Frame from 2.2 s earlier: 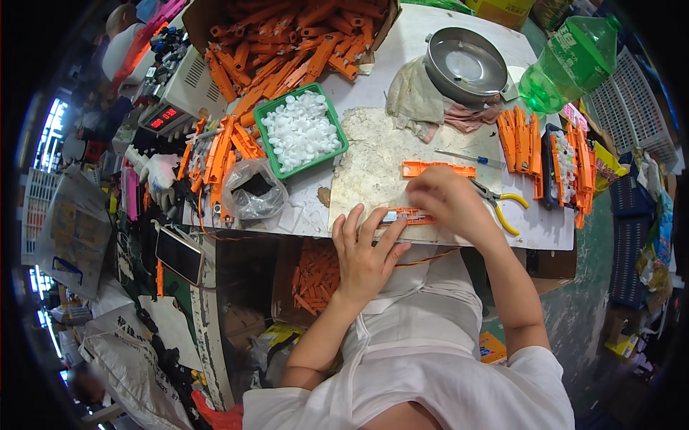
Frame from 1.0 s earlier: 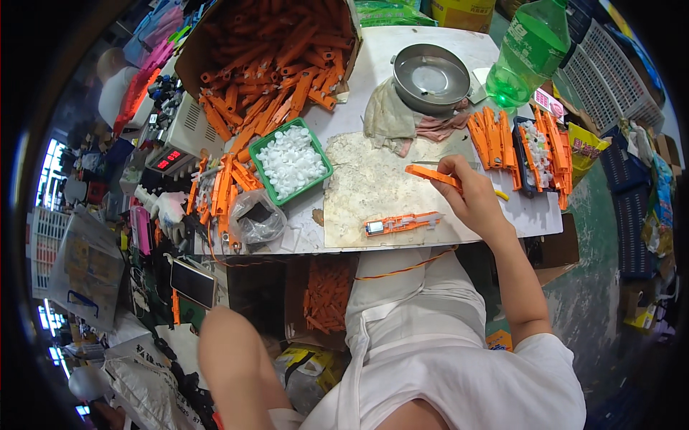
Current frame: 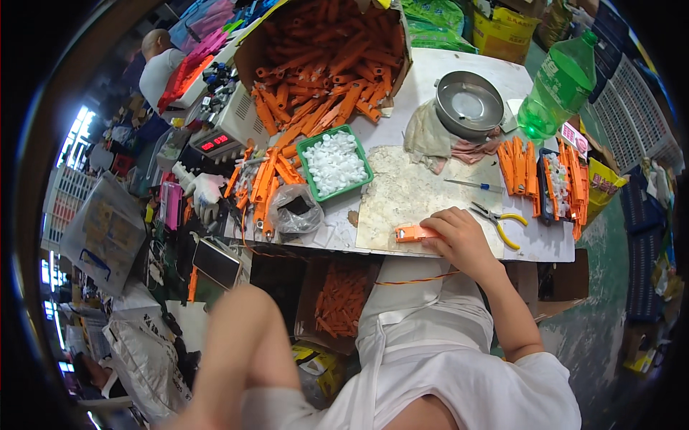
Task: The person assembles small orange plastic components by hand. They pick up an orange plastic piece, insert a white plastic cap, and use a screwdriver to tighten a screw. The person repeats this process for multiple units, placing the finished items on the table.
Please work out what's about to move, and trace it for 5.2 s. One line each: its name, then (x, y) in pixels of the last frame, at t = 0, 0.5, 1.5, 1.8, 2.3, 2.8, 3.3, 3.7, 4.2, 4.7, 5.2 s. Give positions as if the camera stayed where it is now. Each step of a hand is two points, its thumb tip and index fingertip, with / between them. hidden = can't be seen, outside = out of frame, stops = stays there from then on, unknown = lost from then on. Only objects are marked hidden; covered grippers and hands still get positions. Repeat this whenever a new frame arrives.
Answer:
orange plastic cover shell: (424, 231) (425, 234) (436, 239) (435, 237) (434, 232) (445, 250) (428, 267) (410, 251) (420, 254) (444, 240) (435, 215)
orange housing with white mechanism: (423, 238) (424, 238) (435, 240) (434, 238) (433, 236) (446, 254) (431, 269) (414, 253) (424, 256) (448, 242) (439, 216)
red and yellow twisted cable with plug: (420, 279) (420, 279) (420, 279) (420, 279) (420, 279) (420, 279) (420, 279) (420, 279) (453, 279) (461, 306) (454, 295)
right hand: (431, 244)/(431, 224) (432, 246)/(430, 227) (460, 238)/(470, 229) (452, 234)/(465, 222) (447, 241)/(452, 222) (478, 246)/(465, 234) (484, 263)/(470, 259) (483, 251)/(480, 251) (493, 247)/(487, 243) (453, 285)/(472, 270) (440, 251)/(456, 246)

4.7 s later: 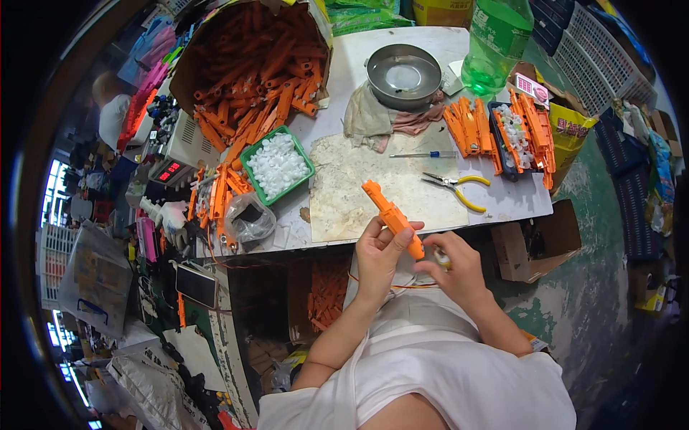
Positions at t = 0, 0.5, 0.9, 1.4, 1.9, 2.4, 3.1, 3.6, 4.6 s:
orange plastic cover shell: (393, 219) (379, 196) (378, 178) (376, 184) (383, 181) (368, 186) (370, 187) (378, 189) (385, 217)
orange housing with white mechanism: (394, 220) (380, 197) (378, 179) (376, 185) (385, 181) (368, 188) (370, 189) (378, 191) (388, 218)
blue-handled screwdriver: (425, 155) (425, 155) (425, 155) (425, 155) (425, 155) (425, 155) (425, 155) (422, 170) (432, 198)
red and yellow twisted cable with plug: (409, 287) (403, 276) (401, 263) (396, 264) (396, 270) (415, 279) (404, 261) stops
left hand: (408, 229)/(402, 217) (392, 201)/(385, 195) (386, 196)/(368, 171) (383, 193)/(368, 173) (392, 194)/(372, 171) (380, 194)/(367, 174) (379, 195)/(369, 174) (387, 197)/(377, 176) (388, 231)/(392, 206)
right hand: (415, 263)/(432, 243) (394, 231)/(410, 223) (393, 210)/(405, 202) (389, 216)/(402, 209) (394, 215)/(405, 208) (442, 226)/(444, 218) (438, 158)/(436, 153) (423, 174)/(433, 166) (444, 195)/(429, 203)

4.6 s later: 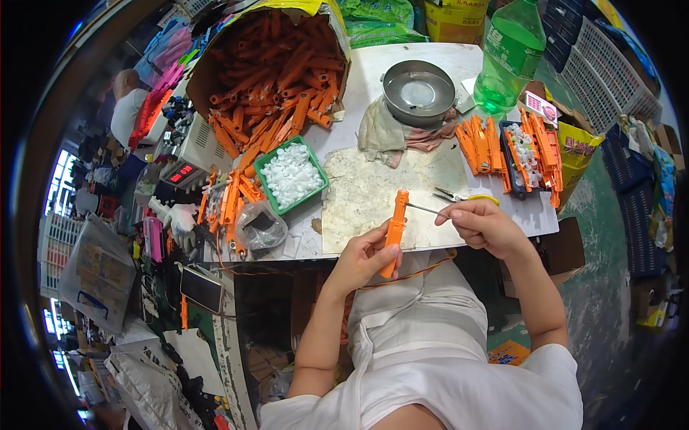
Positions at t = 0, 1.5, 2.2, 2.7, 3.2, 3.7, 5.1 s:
orange plastic cover shell: (395, 231) (381, 227) (402, 239) (395, 230) (351, 222) (360, 222) (364, 223)
orange housing with white mechanism: (397, 232) (384, 228) (405, 240) (399, 233) (354, 224) (364, 224) (368, 225)
blue-handled screwdriver: (441, 214) (422, 254) (430, 192) (417, 185) (396, 216) (402, 219) (405, 230)
left hand: (397, 245)/(402, 221) (385, 240)/(385, 211) (397, 244)/(406, 227) (397, 244)/(388, 219) (352, 233)/(352, 206) (357, 232)/(358, 209) (358, 234)/(362, 209)
right hand: (453, 211)/(439, 219) (435, 259)/(426, 255) (430, 215)/(425, 205) (419, 189)/(407, 195) (414, 230)/(401, 210) (422, 232)/(407, 216) (419, 244)/(407, 224)

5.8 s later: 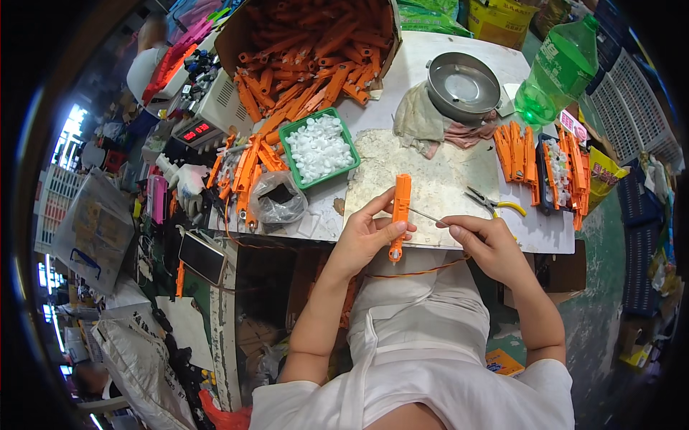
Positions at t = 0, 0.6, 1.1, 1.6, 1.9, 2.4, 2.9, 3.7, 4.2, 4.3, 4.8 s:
orange plastic cover shell: (401, 214) (404, 218) (399, 210) (393, 207) (393, 209) (389, 197) (408, 212) (433, 191) stops
orange housing with white mechanism: (404, 215) (408, 219) (403, 211) (398, 205) (398, 208) (392, 195) (406, 212) (412, 202) stops
blue-handled screwdriver: (439, 221) (445, 228) (444, 241) (442, 247) (443, 244) (452, 174) (446, 160) stops
left hand: (404, 225)/(398, 189) (409, 226)/(399, 192) (407, 220)/(395, 185) (401, 213)/(393, 184) (401, 216)/(389, 190) (389, 201)/(378, 179) (356, 225)/(333, 198) (384, 231)/(381, 216) unknown
right hand: (451, 231)/(442, 224) (456, 241)/(448, 230) (450, 243)/(442, 254) (450, 256)/(444, 252) (448, 246)/(442, 253) (456, 185)/(455, 172) (423, 223)/(422, 201) (601, 247)/(604, 238) (583, 213)/(569, 202) (583, 211)/(567, 199) (450, 226)/(450, 213)

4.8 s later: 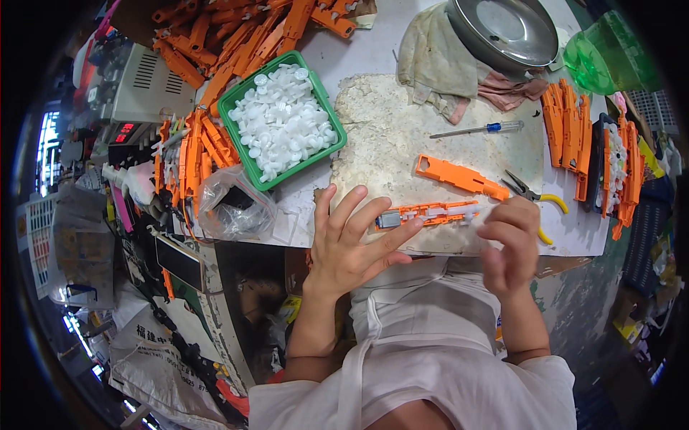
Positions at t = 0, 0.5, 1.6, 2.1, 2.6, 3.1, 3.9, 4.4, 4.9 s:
orange housing with white mechanism: (430, 214) (432, 213) (420, 219) (413, 225) (418, 231) (432, 250) stops
small gray metal module: (389, 219) (389, 219) (389, 219) (393, 217) (390, 216) (404, 242) (421, 251) stops
left hand: (410, 261)/(414, 225) (406, 257)/(417, 223) (410, 257)/(420, 223) (395, 228)/(392, 204) (393, 224)/(385, 205) (409, 249)/(395, 226) (423, 262)/(415, 235) (423, 261)/(415, 235) (419, 265)/(415, 241)
right hand: (483, 249)/(486, 227) (474, 213)/(475, 205) (430, 225)/(432, 201) (416, 229)/(419, 203) (414, 228)/(415, 204) (419, 241)/(424, 230) (429, 249)/(436, 237) (433, 252)/(440, 239) (430, 247)/(441, 240)

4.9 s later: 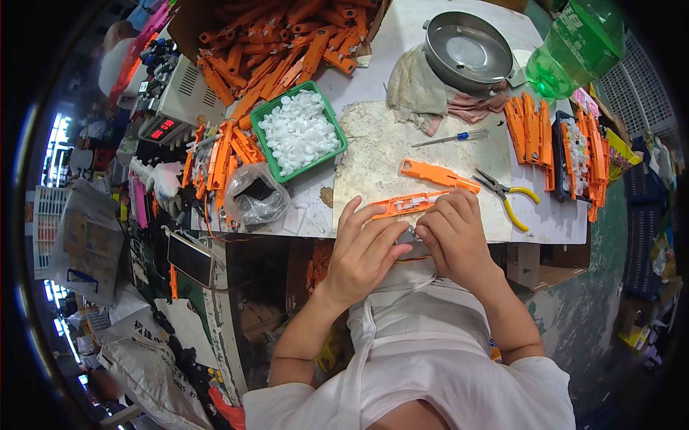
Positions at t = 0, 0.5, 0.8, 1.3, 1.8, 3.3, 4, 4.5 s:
orange plastic cover shell: (439, 176) (439, 176) (439, 176) (439, 176) (437, 164) (409, 203) (445, 251) (423, 243)
orange housing with white mechanism: (411, 203) (415, 202) (416, 203) (414, 205) (412, 205) (408, 210) (451, 261) (431, 250)
small gray metal module: (406, 235) (385, 209) (384, 207) (384, 207) (383, 205) hidden hidden hidden
left hand: (408, 249)/(403, 225) (384, 218)/(383, 201) (382, 215)/(382, 199) (383, 215)/(383, 201) (383, 219)/(378, 190) (383, 214)/(383, 196) (429, 275)/(420, 250) (429, 270)/(438, 250)
right hand: (416, 232)/(425, 225) (425, 232)/(439, 225) (427, 231)/(439, 225) (424, 224)/(434, 218) (442, 185)/(444, 163) (426, 209)/(437, 185) (487, 253)/(463, 234) (493, 238)/(481, 238)

